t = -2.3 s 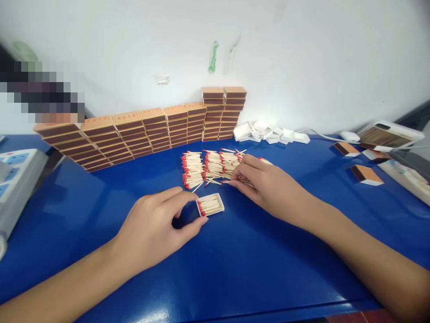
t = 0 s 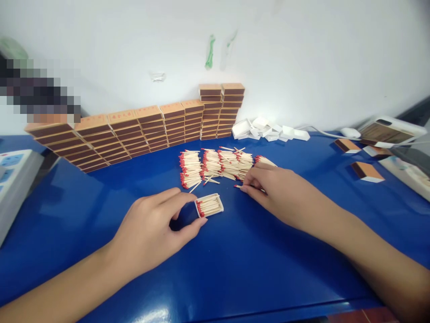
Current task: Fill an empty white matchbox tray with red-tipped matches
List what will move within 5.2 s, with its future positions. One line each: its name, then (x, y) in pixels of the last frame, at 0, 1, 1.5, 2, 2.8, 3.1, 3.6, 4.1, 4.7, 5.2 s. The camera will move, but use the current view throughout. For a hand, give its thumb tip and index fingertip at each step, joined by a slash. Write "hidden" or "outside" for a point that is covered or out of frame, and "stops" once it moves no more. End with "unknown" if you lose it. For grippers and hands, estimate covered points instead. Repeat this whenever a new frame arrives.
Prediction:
white matchbox tray: (210, 205) (213, 211) (212, 210) (213, 210) (219, 225) (212, 210) (210, 207) (210, 209) (210, 209) (217, 223)
red-tipped match: (208, 180) (208, 185) (219, 188) (219, 189) hidden hidden hidden hidden hidden hidden
red-tipped match: (195, 188) (195, 188) (195, 188) (195, 188) (199, 192) (210, 186) (207, 200) hidden hidden hidden
left hand: (198, 216)/(199, 203) (202, 220)/(200, 208) (200, 219)/(199, 207) (200, 221)/(200, 209) (206, 235)/(206, 219) (200, 221)/(199, 209) (198, 218)/(197, 206) (199, 218)/(197, 206) (199, 219)/(198, 207) (204, 232)/(204, 217)
right hand: (245, 185)/(248, 191) (216, 181)/(219, 184) (233, 169)/(235, 172) (223, 192)/(224, 193) (204, 188)/(203, 189) (216, 183)/(220, 187) (215, 200)/(219, 200) (218, 199)/(218, 201) (216, 198)/(218, 202) (208, 187)/(195, 185)

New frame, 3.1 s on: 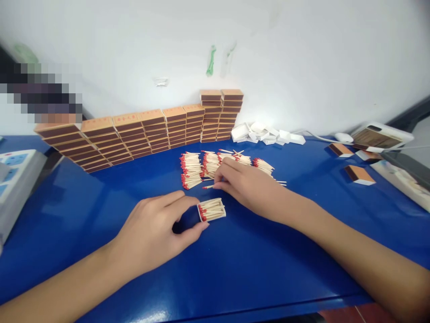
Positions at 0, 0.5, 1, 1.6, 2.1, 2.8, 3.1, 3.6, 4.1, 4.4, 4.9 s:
white matchbox tray: (212, 210) (210, 207) (210, 208) (210, 209) (216, 222) (216, 221) (214, 217) (207, 204) (207, 206) (210, 209) (210, 209)
red-tipped match: (210, 187) (208, 200) hidden hidden hidden hidden hidden hidden hidden hidden hidden
red-tipped match: hidden hidden hidden hidden hidden (199, 190) (203, 191) (204, 196) hidden hidden hidden
left hand: (201, 220)/(200, 208) (198, 217)/(198, 206) (199, 217)/(198, 206) (200, 218)/(198, 207) (204, 230)/(204, 216) (203, 230)/(205, 216) (201, 225)/(202, 213) (198, 212)/(196, 202) (197, 213)/(197, 202) (198, 216)/(198, 204) (198, 218)/(198, 207)
right hand: (216, 183)/(219, 187) (215, 200)/(219, 200) (218, 199)/(218, 201) (216, 198)/(218, 202) (208, 188)/(196, 186) (206, 188)/(203, 190) (208, 189)/(210, 191) (216, 197)/(217, 199) (217, 201)/(217, 205) (226, 184)/(220, 186) (213, 179)/(214, 181)

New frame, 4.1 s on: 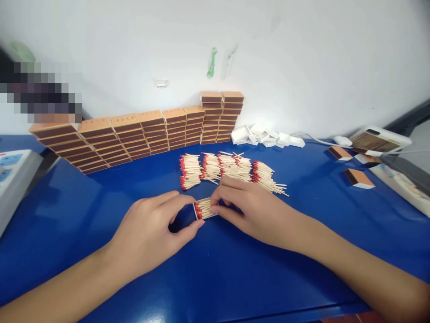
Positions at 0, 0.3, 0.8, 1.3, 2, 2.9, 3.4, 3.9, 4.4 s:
red-tipped match: hidden hidden (208, 185) (210, 187) (210, 197) (213, 190) hidden hidden hidden
right hand: (217, 205)/(216, 209) (226, 187)/(219, 189) (213, 182)/(213, 184) (218, 185)/(220, 188) (219, 192)/(220, 191) (222, 189)/(223, 192) (214, 206)/(216, 210) (217, 184)/(213, 185) (214, 185)/(214, 186)

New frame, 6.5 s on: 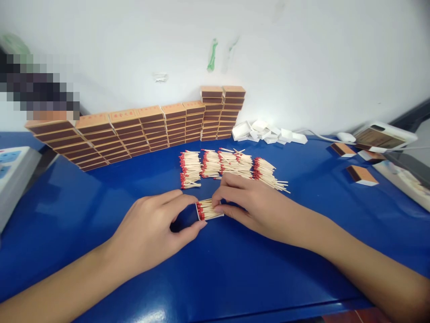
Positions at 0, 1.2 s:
right hand: (220, 205)/(215, 208) (217, 214)/(205, 220)

